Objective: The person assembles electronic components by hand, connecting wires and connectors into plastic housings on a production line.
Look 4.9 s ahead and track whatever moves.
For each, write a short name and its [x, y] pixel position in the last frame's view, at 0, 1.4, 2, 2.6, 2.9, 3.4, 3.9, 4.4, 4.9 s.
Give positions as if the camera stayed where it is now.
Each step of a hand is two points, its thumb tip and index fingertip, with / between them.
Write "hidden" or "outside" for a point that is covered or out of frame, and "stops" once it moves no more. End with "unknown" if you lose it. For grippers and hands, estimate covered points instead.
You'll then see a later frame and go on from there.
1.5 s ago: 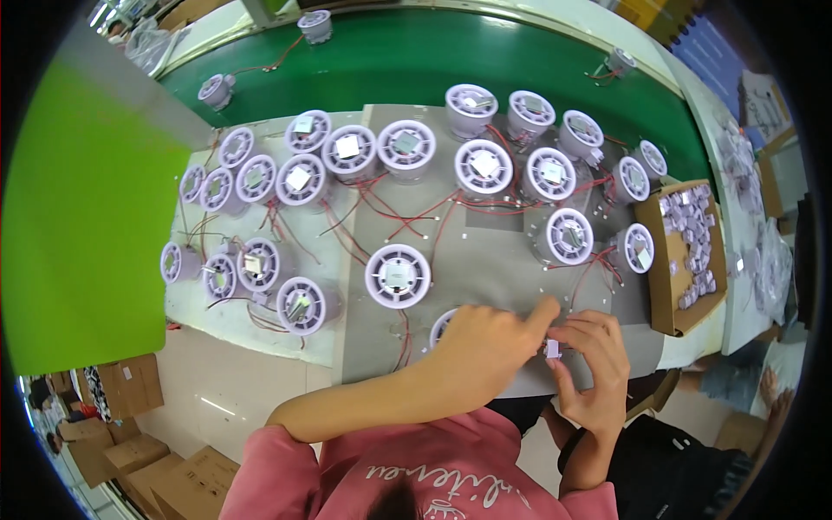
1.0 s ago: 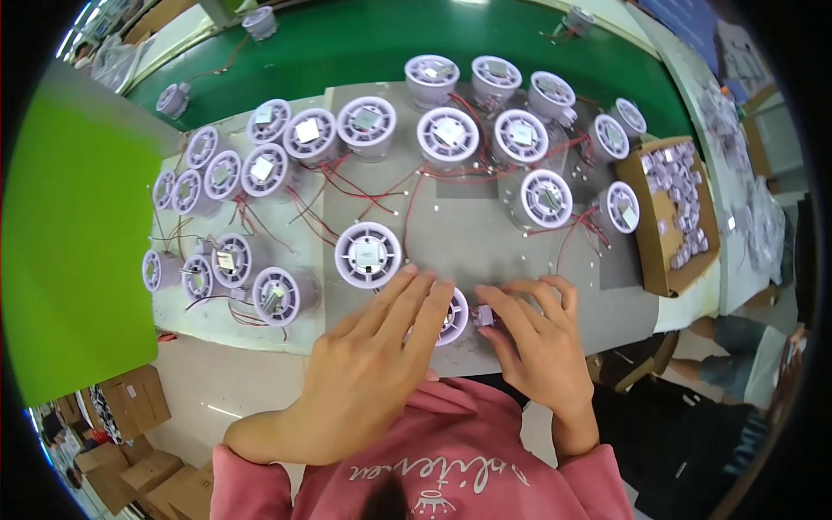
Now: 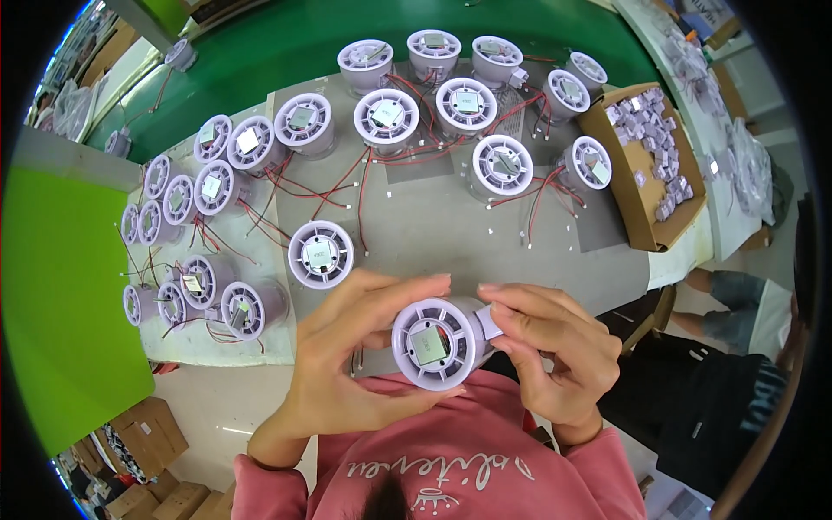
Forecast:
round lilac housing with red wires: [434, 343] [150, 67] [161, 116] stops
small lilac hinge connector: [490, 321] [184, 54] [172, 66] [172, 66] [172, 66] [172, 66] [172, 66] [172, 66] hidden
round lilac housing with red wires: [181, 55] [181, 55] [152, 79] outside [405, 192] [414, 246] [418, 270] stops
small lilac hinge connector: hidden hidden hidden [636, 192] [646, 169] [590, 253] [592, 260] [578, 269] [571, 280]
left hand: [449, 387]/[436, 279] [216, 92]/[207, 61] [166, 94]/[147, 75] [226, 35]/[204, 3] [433, 245]/[351, 158] [459, 264]/[416, 287] [447, 321]/[465, 307] [441, 330]/[445, 328] [506, 322]/[518, 305]
right hand: [489, 333]/[491, 310] [661, 166]/[660, 146] [648, 193]/[656, 160] [632, 204]/[635, 185] [640, 185]/[647, 161] [591, 286]/[587, 213] [619, 267]/[592, 235] [602, 268]/[591, 248] [580, 298]/[571, 251]

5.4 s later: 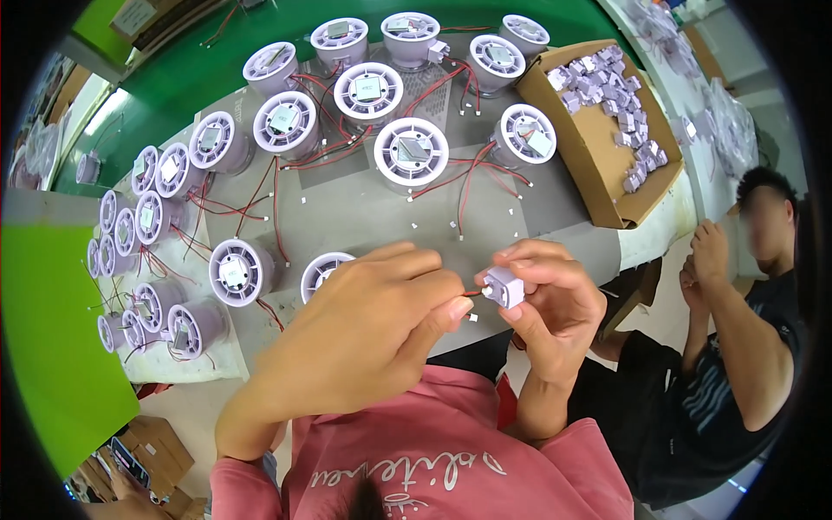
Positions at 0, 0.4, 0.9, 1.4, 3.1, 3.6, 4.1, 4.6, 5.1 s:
small lilac hinge connector: [504, 286] [504, 282] [485, 288] [482, 283] [486, 274] [486, 279] [478, 288] [474, 283] [485, 307]
round lilac housing with red wires: outside outside outside outside outside outside [152, 8] [341, 246] [310, 237]
left hand: [458, 308]/[443, 315] [467, 307]/[438, 315] [456, 289]/[444, 300] [460, 294]/[450, 299] [452, 292]/[438, 279] [154, 67]/[138, 54] [170, 44]/[160, 27] [306, 288]/[354, 215] [296, 272]/[337, 207]
right hand: [501, 309]/[509, 265] [504, 294]/[509, 261] [479, 303]/[485, 262] [480, 293]/[484, 259] [481, 287]/[489, 253] [483, 289]/[490, 261] [472, 298]/[476, 266] [469, 296]/[477, 265] [481, 321]/[484, 290]

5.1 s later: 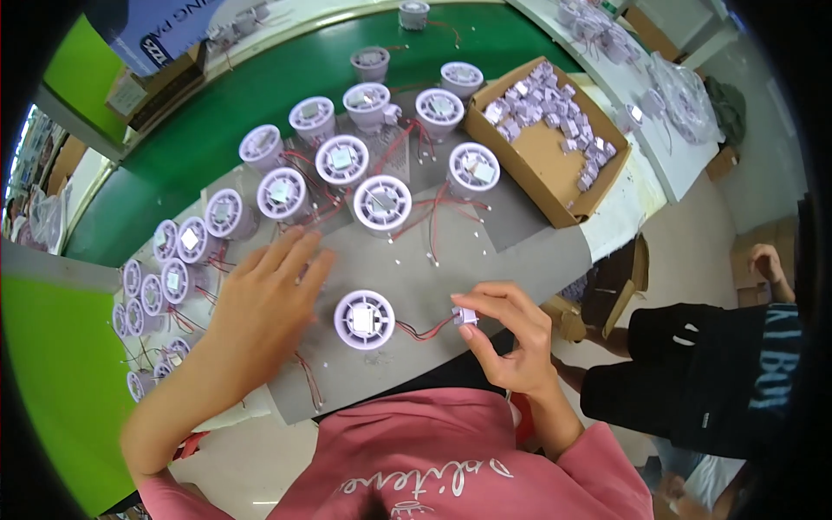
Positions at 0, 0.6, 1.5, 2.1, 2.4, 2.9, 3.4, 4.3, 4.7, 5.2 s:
round lilac housing with red wires: [364, 320] [364, 320] [364, 320] [373, 329] [388, 352] [395, 360] [397, 352] [406, 350] [364, 369] [98, 242]
small lilac hinge connector: [465, 316] [471, 328] [452, 336] [415, 334] [458, 339] [464, 342] [456, 340] [458, 318] [408, 327] [167, 185]
round lilac housing with red wires: [310, 278] [288, 277] stops
left hand: [305, 314]/[330, 255] [441, 337]/[442, 325] [394, 342]/[401, 325] [380, 361]/[372, 297] [421, 385]/[389, 307] [432, 389]/[391, 312] [436, 377]/[393, 310] [444, 372]/[407, 295] [402, 386]/[365, 320] [165, 250]/[127, 193]
right hand: [466, 329]/[461, 301] [466, 341]/[469, 312] [456, 344]/[454, 321] [418, 340]/[410, 317] [437, 348]/[442, 318] [443, 351]/[442, 325] [444, 342]/[441, 323] [437, 331]/[440, 302] [407, 336]/[412, 321] [457, 238]/[463, 223]

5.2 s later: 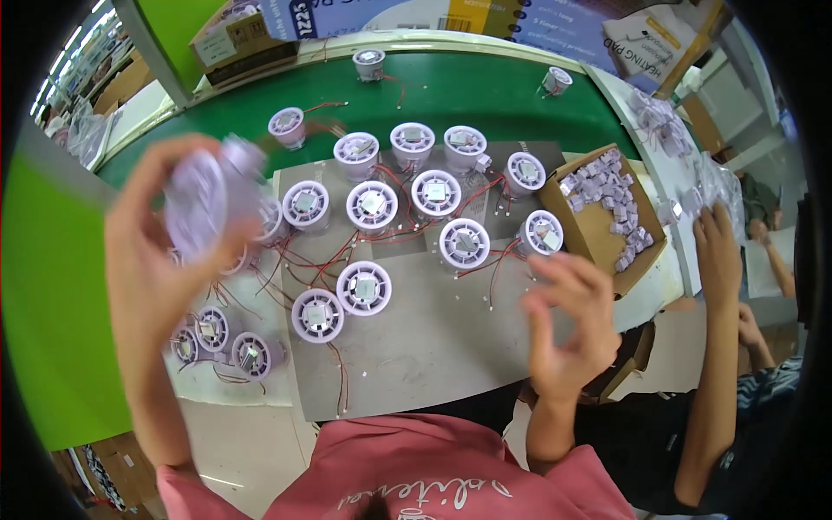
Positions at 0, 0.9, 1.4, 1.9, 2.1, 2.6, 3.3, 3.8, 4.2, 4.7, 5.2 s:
round lilac housing with red wires: [203, 205] [201, 143] [174, 164] stops
small lilac hinge connector: [242, 159] [203, 147] [198, 149] [189, 151] [184, 153] [184, 153] [184, 153] hidden hidden hidden hidden
round lilac housing with red wires: [369, 64] [369, 64] [326, 64] [507, 86] [359, 347] [384, 375] [423, 361] stops
small lilac hinge connector: hidden hidden hidden [589, 220] [602, 238] [575, 298] [542, 311] [517, 305] [513, 316] [511, 324] [504, 336]
left hand: [251, 231]/[217, 156] [206, 154]/[196, 142] [303, 90]/[315, 69] [342, 157]/[362, 106] [343, 391]/[352, 329] [428, 374]/[434, 356] [466, 345]/[479, 327] [476, 346]/[487, 333] [471, 338]/[475, 338] [478, 339]/[483, 347] [481, 346]/[483, 353]
right hand: [524, 294]/[536, 284] [583, 262]/[589, 242] [574, 237]/[571, 213] [585, 234]/[585, 213] [601, 251]/[602, 216] [579, 316]/[581, 278] [544, 332]/[538, 288] [523, 313]/[522, 303] [535, 315]/[521, 296] [506, 342]/[518, 301] [498, 352]/[510, 313]

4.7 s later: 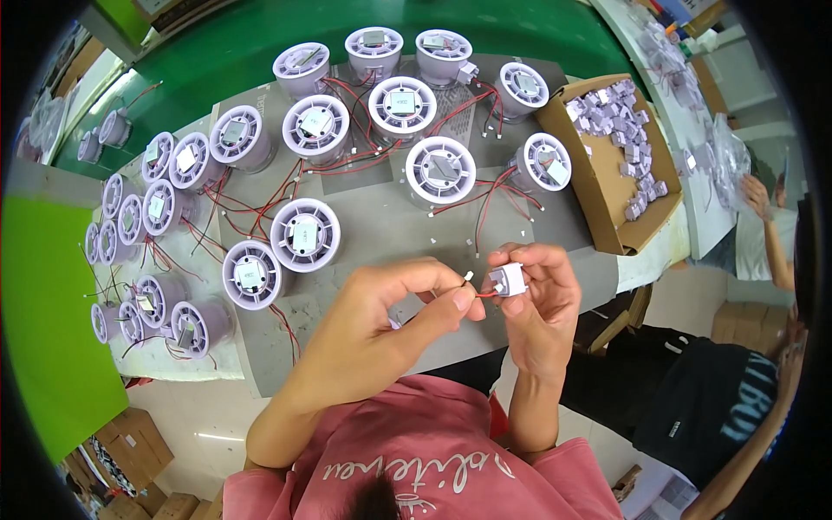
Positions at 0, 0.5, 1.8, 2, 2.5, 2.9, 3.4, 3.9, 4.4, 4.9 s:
round lilac housing with red wires: [395, 321] [395, 321] [395, 321] [395, 321] [395, 321] [395, 321] [395, 321] [395, 321] [397, 330] [398, 338]
small lilac hinge connector: [507, 279] [498, 296] [503, 339] [494, 338] [459, 302] [477, 299] [475, 307] [476, 310] [474, 317] [440, 330]
left hand: [464, 300]/[471, 308] [468, 309]/[470, 316] [485, 336]/[476, 354] [479, 326]/[473, 334] [470, 292]/[453, 265] [455, 307]/[451, 298] [467, 308]/[466, 310] [469, 314]/[462, 302] [437, 329]/[435, 318] [400, 364]/[414, 310]
right hand: [500, 303]/[517, 249] [489, 315]/[507, 265] [499, 341]/[504, 322] [499, 336]/[498, 313] [473, 325]/[488, 288] [487, 321]/[500, 285] [481, 328]/[491, 294] [477, 329]/[486, 299] [479, 334]/[478, 307] [450, 341]/[436, 321]

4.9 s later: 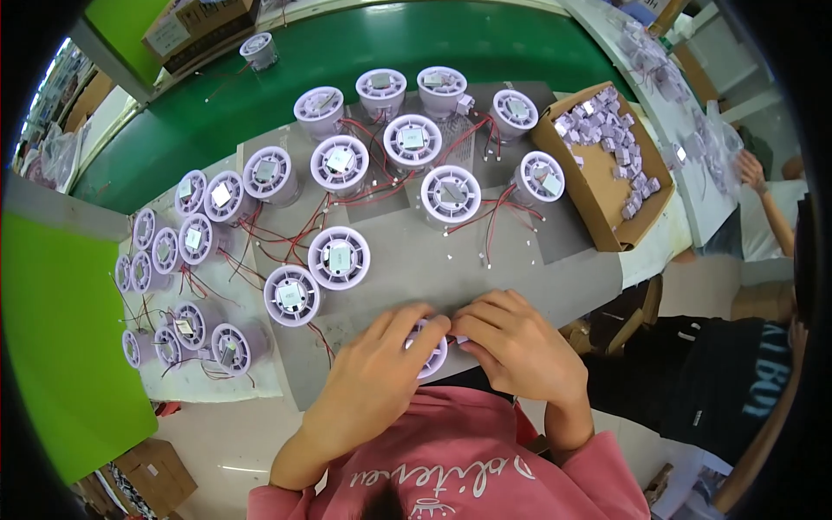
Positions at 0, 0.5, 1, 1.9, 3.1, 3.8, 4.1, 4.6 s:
round lilac housing with red wires: [424, 347] [424, 352] [436, 357] [156, 164] [171, 132] stops
small lilac hinge connector: [462, 338] [477, 343] [487, 352] [181, 129] [186, 116] stops
round lilac housing with red wires: [259, 51] [259, 51] [259, 51] [259, 51] [171, 98] [390, 370] [430, 317] [397, 331]
small lilac hinge connector: hidden hidden hidden hidden [612, 187] [562, 266] [539, 313] [566, 283]
left hand: [427, 371]/[436, 319] [464, 390]/[434, 311] [479, 399]/[445, 312] [191, 177]/[158, 129] [179, 105]/[176, 81] [419, 367]/[360, 341] [432, 296]/[394, 328] [455, 353]/[467, 325]
right hand: [471, 346]/[457, 328] [473, 365]/[483, 336] [484, 367]/[489, 344] [604, 193]/[610, 168] [606, 197]/[611, 182] [541, 296]/[555, 239] [522, 337]/[533, 297] [572, 294]/[577, 270]

